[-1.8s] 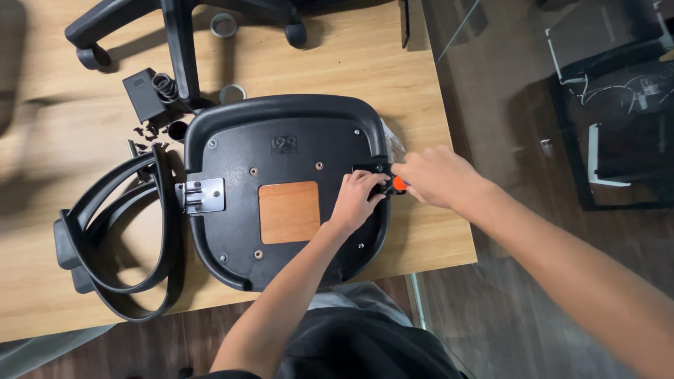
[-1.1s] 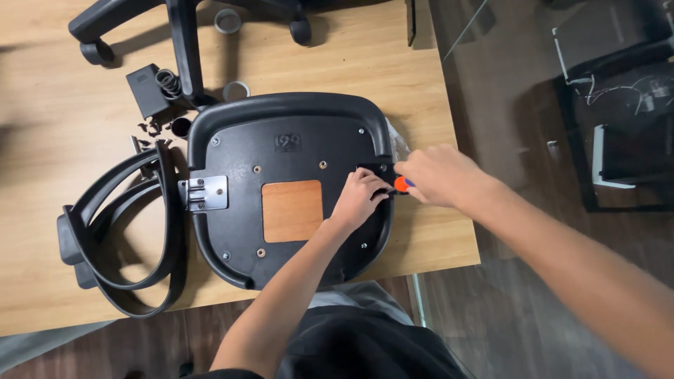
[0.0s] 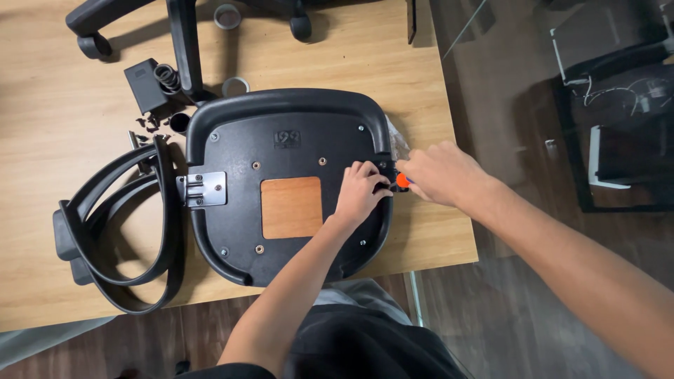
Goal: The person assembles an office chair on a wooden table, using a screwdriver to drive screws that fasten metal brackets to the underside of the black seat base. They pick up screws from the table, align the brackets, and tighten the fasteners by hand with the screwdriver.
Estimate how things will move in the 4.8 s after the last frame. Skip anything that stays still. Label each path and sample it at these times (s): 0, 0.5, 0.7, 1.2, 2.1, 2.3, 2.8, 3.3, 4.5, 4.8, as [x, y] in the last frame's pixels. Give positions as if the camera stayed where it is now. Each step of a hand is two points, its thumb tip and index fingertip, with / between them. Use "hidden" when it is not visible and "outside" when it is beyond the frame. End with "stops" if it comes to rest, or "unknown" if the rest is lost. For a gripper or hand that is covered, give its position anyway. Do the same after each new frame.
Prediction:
left hand: [391, 195]/[387, 186] [375, 196]/[370, 162] [371, 192]/[360, 153] stops
right hand: [413, 185]/[409, 170] [406, 186]/[419, 172] [401, 177]/[422, 175] [401, 173]/[421, 166] [419, 193]/[433, 176] [415, 181]/[432, 171] [429, 184]/[430, 169] [416, 179]/[435, 171] [417, 168]/[444, 176] [427, 177]/[428, 166]

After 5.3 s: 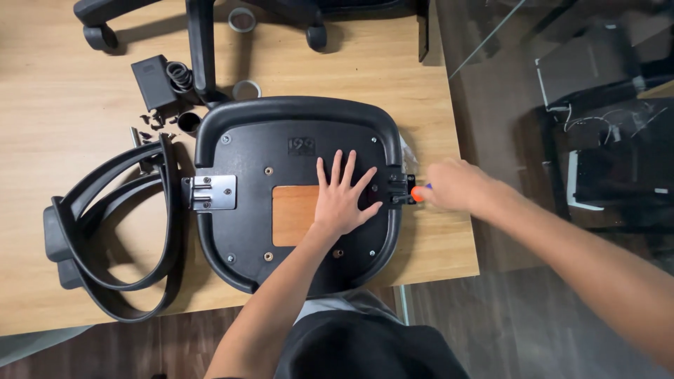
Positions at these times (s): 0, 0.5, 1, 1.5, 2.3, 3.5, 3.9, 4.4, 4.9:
right hand: [419, 195]/[441, 194] [430, 181]/[452, 199] [426, 200]/[437, 198] [430, 190]/[424, 180] [433, 194]/[435, 190] [430, 201]/[437, 183] [417, 194]/[434, 194] [424, 196]/[431, 192] [431, 202]/[441, 186]

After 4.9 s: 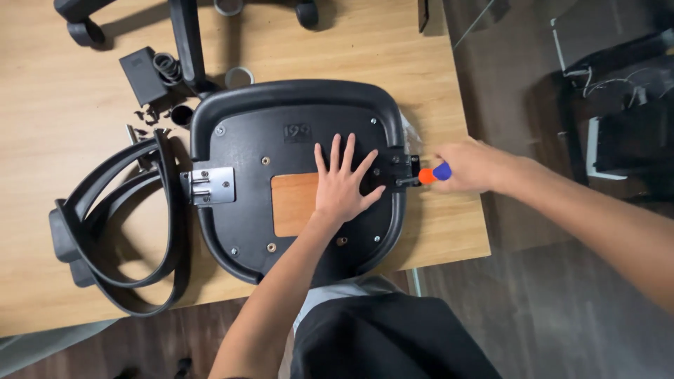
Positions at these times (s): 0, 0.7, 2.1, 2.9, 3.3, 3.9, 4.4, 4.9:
right hand: [434, 185]/[444, 167] [421, 173]/[438, 165] [432, 189]/[447, 184] [439, 178]/[432, 161] [410, 183]/[432, 176] [435, 167]/[440, 164] [424, 179]/[436, 168] [426, 184]/[450, 179]

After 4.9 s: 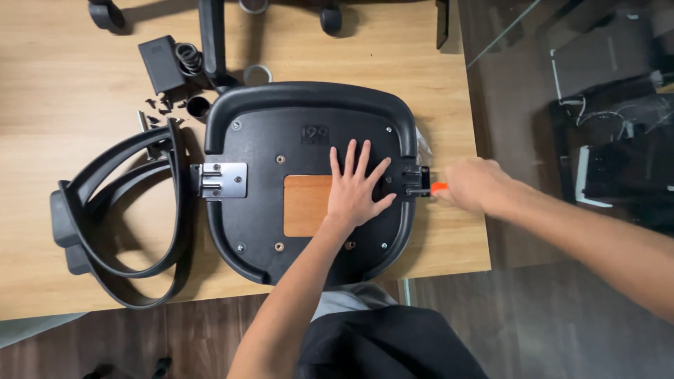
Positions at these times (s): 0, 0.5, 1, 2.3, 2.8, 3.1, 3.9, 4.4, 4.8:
orange and blue screwdriver: [439, 188] [425, 186] [432, 187] [442, 193] [445, 188] [437, 180] hidden hidden hidden
left hand: [392, 199]/[387, 159] [393, 196]/[386, 157] [392, 196]/[386, 157] [445, 204]/[447, 182] [465, 197]/[458, 190] [455, 183]/[450, 176] [456, 188]/[448, 183] [454, 188]/[449, 182] [451, 184]/[450, 177]
right hand: [437, 196]/[462, 192] [440, 183]/[444, 179] [432, 188]/[458, 199] [450, 200]/[459, 184] [444, 179]/[471, 193] [435, 188]/[444, 170] [438, 164]/[452, 180] [434, 166]/[447, 165] [424, 164]/[439, 160]

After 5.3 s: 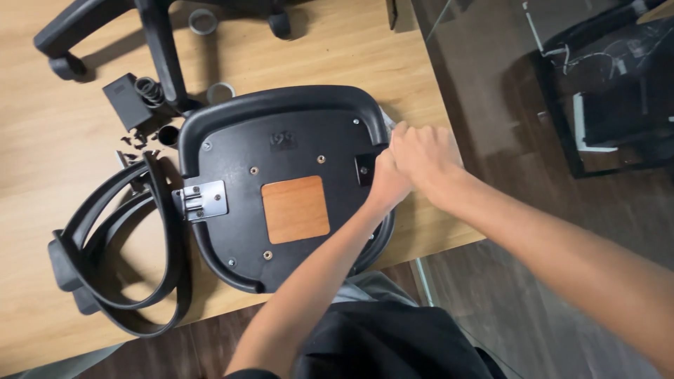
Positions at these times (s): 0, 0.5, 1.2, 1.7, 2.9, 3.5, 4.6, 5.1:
orange and blue screwdriver: hidden hidden [403, 171] [407, 170] [408, 167] [406, 170] [330, 172] [258, 208]
left hand: [422, 157]/[415, 149] [438, 178]/[436, 167] [373, 185]/[359, 146] [373, 184]/[359, 146] [376, 182]/[361, 143] [374, 181]/[361, 142] [311, 179]/[310, 170] [210, 229]/[207, 222]
right hand: [402, 145]/[410, 144] [411, 160]/[427, 151] [418, 180]/[415, 162] [408, 171]/[430, 161] [409, 175]/[431, 171] [419, 172]/[424, 171] [335, 183]/[343, 165] [269, 218]/[268, 198]

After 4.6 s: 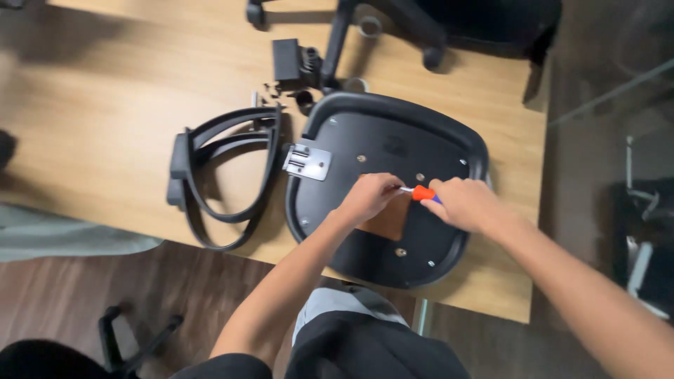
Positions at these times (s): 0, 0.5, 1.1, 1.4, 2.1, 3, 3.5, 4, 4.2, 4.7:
orange and blue screwdriver: [423, 194] [346, 192] [302, 178] [297, 167] [317, 166] [317, 166] [277, 165] [281, 182] [283, 182] [286, 162]
black chair seat base: [385, 189] [385, 189] [385, 189] [385, 189] [371, 207] [388, 207] [374, 202] stops
black loop armrest: [226, 161] [226, 161] [226, 161] [226, 161] [226, 161] [226, 161] [226, 161] [232, 174] [234, 176] [238, 159]
left hand: [400, 191]/[403, 184] [301, 189]/[300, 183] [261, 185]/[259, 166] [282, 183]/[283, 162] [315, 181]/[293, 168] [318, 186]/[310, 182] [207, 170]/[196, 157] [190, 171]/[160, 171] [192, 170]/[172, 172] [213, 149]/[195, 141]
right hand: [424, 204]/[436, 193] [352, 205]/[358, 188] [305, 190]/[313, 180] [301, 181]/[308, 170] [322, 178]/[326, 169] [318, 174]/[326, 167] [268, 171]/[280, 168] [276, 189]/[287, 192] [281, 190]/[292, 189] [283, 171]/[292, 168]

